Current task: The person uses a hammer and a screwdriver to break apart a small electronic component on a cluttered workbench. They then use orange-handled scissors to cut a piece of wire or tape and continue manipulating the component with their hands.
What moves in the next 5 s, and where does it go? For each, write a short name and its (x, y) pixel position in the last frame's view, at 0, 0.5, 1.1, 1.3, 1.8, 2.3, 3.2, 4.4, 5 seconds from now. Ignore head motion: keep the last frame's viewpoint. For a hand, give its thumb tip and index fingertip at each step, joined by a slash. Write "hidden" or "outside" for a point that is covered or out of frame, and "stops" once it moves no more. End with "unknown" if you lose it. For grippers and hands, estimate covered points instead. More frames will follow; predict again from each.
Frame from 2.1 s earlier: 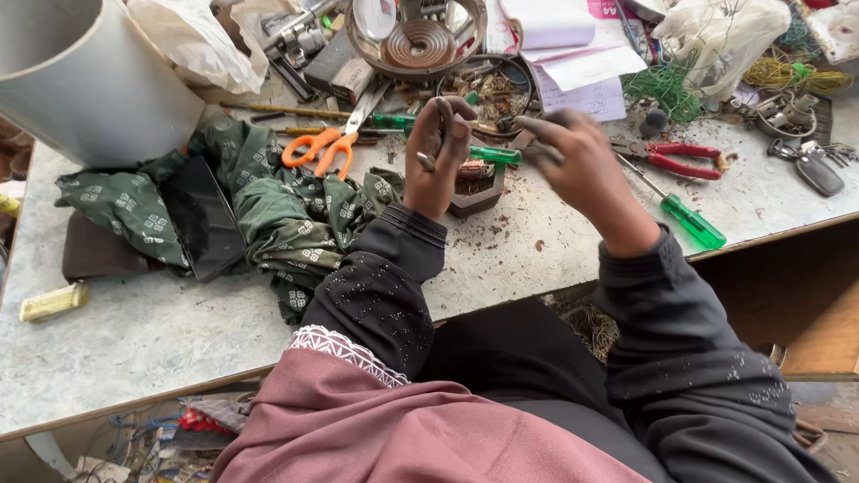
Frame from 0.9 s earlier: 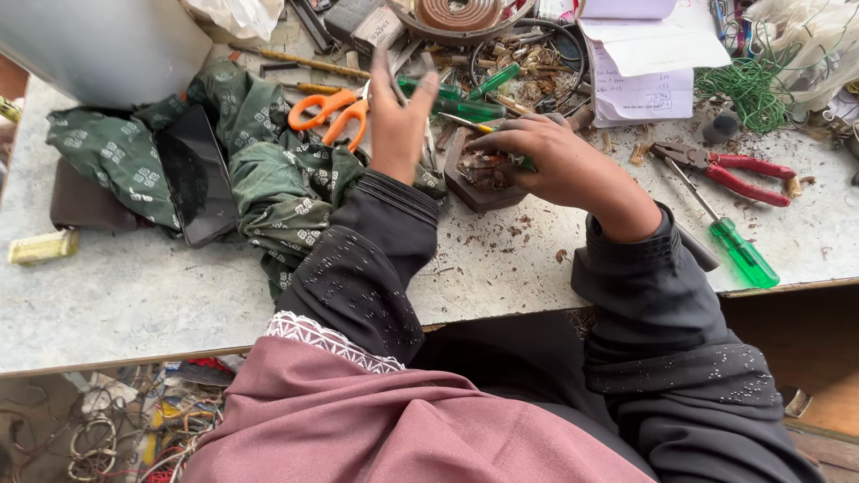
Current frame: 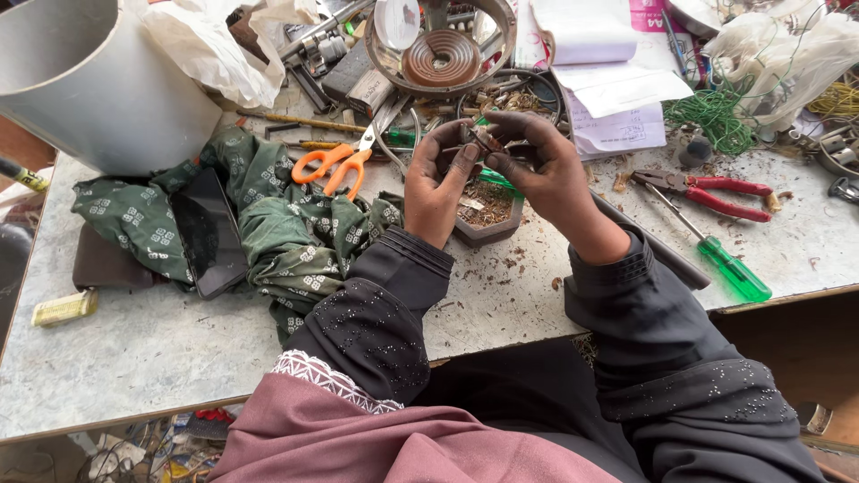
small copper coil component: (483, 138) (480, 138) (470, 139) (468, 138) (469, 141) (478, 134) (487, 139) (508, 132) (511, 130)
left hand: (471, 149)/(468, 124) (472, 152)/(466, 127) (467, 156)/(456, 134) (459, 151)/(447, 130) (443, 143)/(426, 136) (445, 145)/(426, 140) (462, 160)/(443, 139) (482, 168)/(460, 130) (482, 169)/(464, 133)
right hand: (490, 162)/(492, 114) (486, 165)/(485, 125) (481, 168)/(479, 124) (471, 165)/(469, 125) (469, 166)/(469, 123) (476, 151)/(478, 113) (494, 142)/(487, 104) (487, 143)/(488, 104) (491, 143)/(496, 99)

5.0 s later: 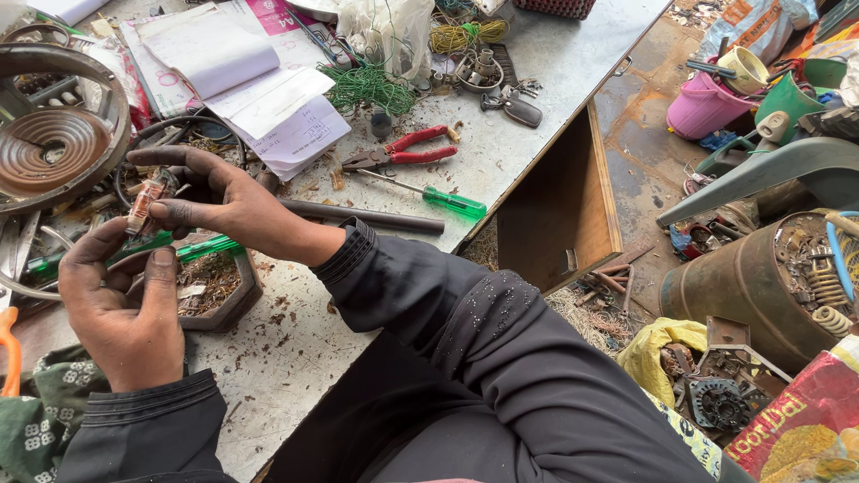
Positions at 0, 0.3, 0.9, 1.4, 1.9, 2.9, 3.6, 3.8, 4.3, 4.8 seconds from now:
small copper coil component: (145, 205) (144, 205) (144, 208) (136, 217) (137, 213) (127, 205) (171, 234) (170, 237) (173, 214) (169, 218)
green patterned cloth: (40, 419) (40, 419) (40, 419) (40, 419) (40, 419) (40, 419) (40, 419) (40, 419) outside outside
left hand: (166, 251)/(110, 225) (165, 253)/(107, 227) (165, 256)/(109, 230) (148, 255)/(95, 243) (155, 253)/(108, 241) (157, 251)/(86, 220) outside outside outside outside
right hand: (162, 215)/(140, 162) (156, 216)/(136, 162) (157, 220)/(135, 164) (154, 232)/(124, 173) (152, 223)/(122, 174) (154, 210)/(128, 155) (187, 239)/(138, 175) (182, 241)/(139, 183) (183, 222)/(152, 168) (180, 226)/(149, 168)

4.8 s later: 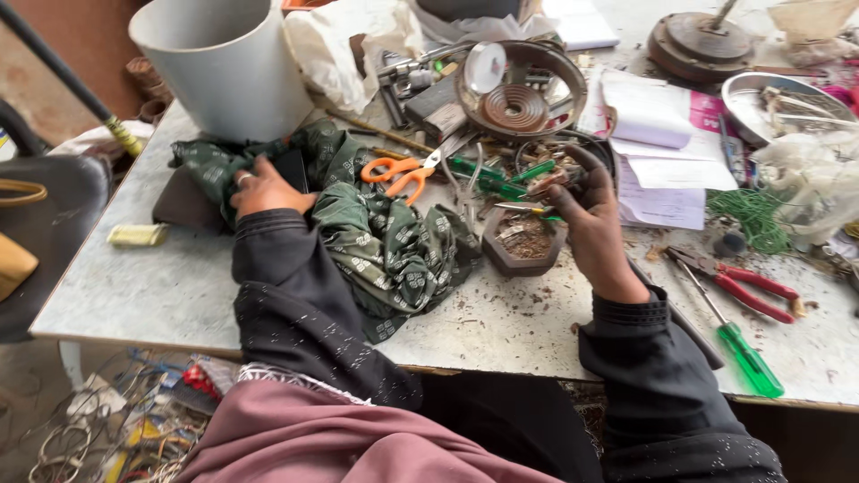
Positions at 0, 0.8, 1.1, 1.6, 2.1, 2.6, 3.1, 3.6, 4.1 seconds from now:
black smartphone: (286, 172) (217, 120) (219, 153) (229, 201) (229, 201) (229, 201) (232, 202) (220, 199) (220, 213)
small pale yellow case: (137, 235) (137, 235) (137, 235) (133, 216) (130, 197) hidden hidden hidden hidden
left hand: (323, 196)/(254, 155) (272, 147)/(179, 95) (255, 171)/(181, 130) (172, 185)/(125, 199) (141, 174)/(142, 187) (193, 187)/(150, 208) (212, 171)/(153, 170) (251, 199)/(170, 166) (345, 175)/(336, 172)

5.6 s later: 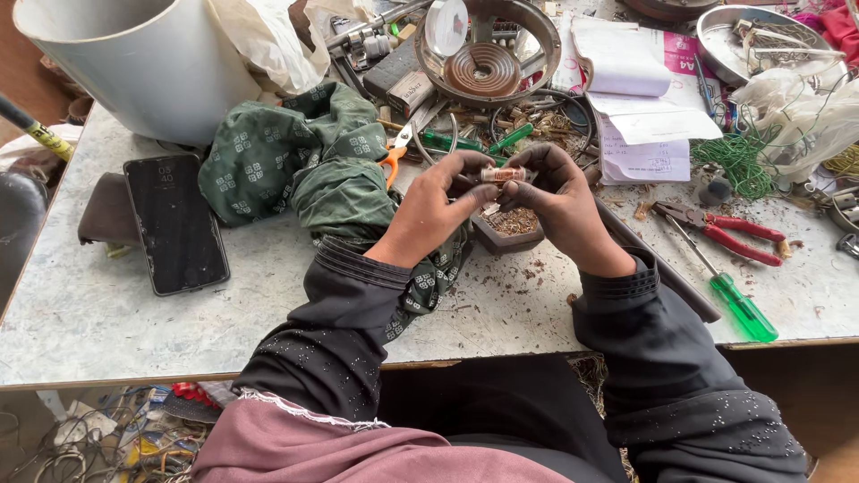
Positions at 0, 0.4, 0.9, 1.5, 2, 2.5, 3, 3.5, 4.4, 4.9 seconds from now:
small copper coil component: (502, 174) (464, 155) hidden hidden hidden hidden hidden hidden (336, 120) (326, 110)
orange-handled scissors: (397, 150) (397, 150) (388, 153) (384, 148) (355, 139) (366, 99) (417, 116) (435, 125) (454, 138) (430, 153)
left hand: (493, 194)/(487, 166) (447, 156)/(455, 137) (398, 170)/(369, 152) (381, 165)/(362, 153) (347, 161)/(334, 142) (365, 128)/(353, 104) (413, 144)/(404, 118) (417, 148)/(416, 120) (324, 118)/(319, 92) (322, 124)/(314, 106)
right hand: (517, 183)/(516, 161) (501, 188)/(496, 157) (462, 177)/(459, 155) (428, 209)/(417, 183) (433, 203)/(425, 178) (442, 187)/(446, 144) (439, 194)/(459, 134) (499, 149)/(464, 152) (445, 200)/(472, 160) (459, 209)/(468, 164)

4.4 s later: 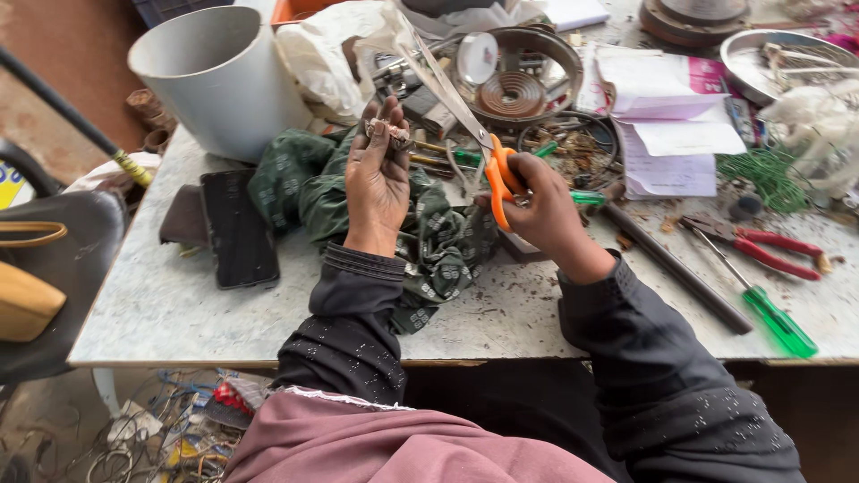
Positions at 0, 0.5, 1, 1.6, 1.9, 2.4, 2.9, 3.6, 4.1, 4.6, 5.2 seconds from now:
small copper coil component: (388, 131) (380, 123) (397, 142) (397, 133) (402, 130) (407, 140) (418, 138) (416, 134) (422, 131) (415, 133) (429, 142)
orange-handled scissors: (490, 148) (468, 161) (469, 159) (477, 150) (479, 151) (477, 158) (479, 163) (476, 166) (468, 173) (481, 163) (491, 154)
left hand: (378, 129)/(375, 108) (376, 134)/(370, 120) (393, 136)/(392, 135) (392, 133)/(390, 124) (405, 135)/(395, 114) (411, 142)/(403, 127) (430, 152)/(412, 132) (427, 144)/(407, 113) (422, 137)/(416, 115) (407, 134)/(397, 106) (432, 142)/(433, 123)
right hand: (481, 203)/(507, 167) (494, 212)/(502, 171) (484, 210)/(499, 164) (495, 201)/(508, 160) (488, 203)/(506, 162) (474, 220)/(502, 161) (470, 223)/(492, 174) (479, 211)/(488, 192) (481, 227)/(479, 214) (473, 222)/(505, 178) (478, 218)/(514, 161)

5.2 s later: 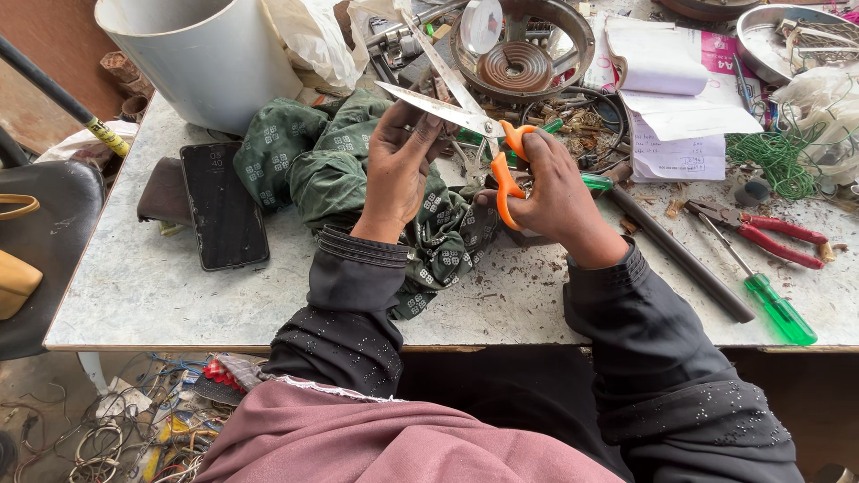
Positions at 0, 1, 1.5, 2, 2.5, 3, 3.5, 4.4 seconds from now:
small copper coil component: (429, 118) (435, 125) (431, 127) (437, 118) (430, 103) stops
orange-handled scissors: (495, 133) (491, 134) (493, 133) (496, 136) (490, 143) (487, 150) (482, 155) (494, 146)
left hand: (432, 118)/(434, 97) (439, 123)/(432, 92) (437, 121)/(433, 95) (449, 130)/(442, 97) (447, 126)/(426, 82) (443, 128)/(420, 87) (433, 118)/(418, 83) (442, 122)/(425, 95)
right hand: (479, 201)/(518, 140) (478, 202)/(511, 146) (481, 201)/(519, 138) (477, 196)/(513, 147) (470, 195)/(498, 176) (469, 204)/(492, 185) (481, 210)/(487, 199) (482, 197)/(503, 177)

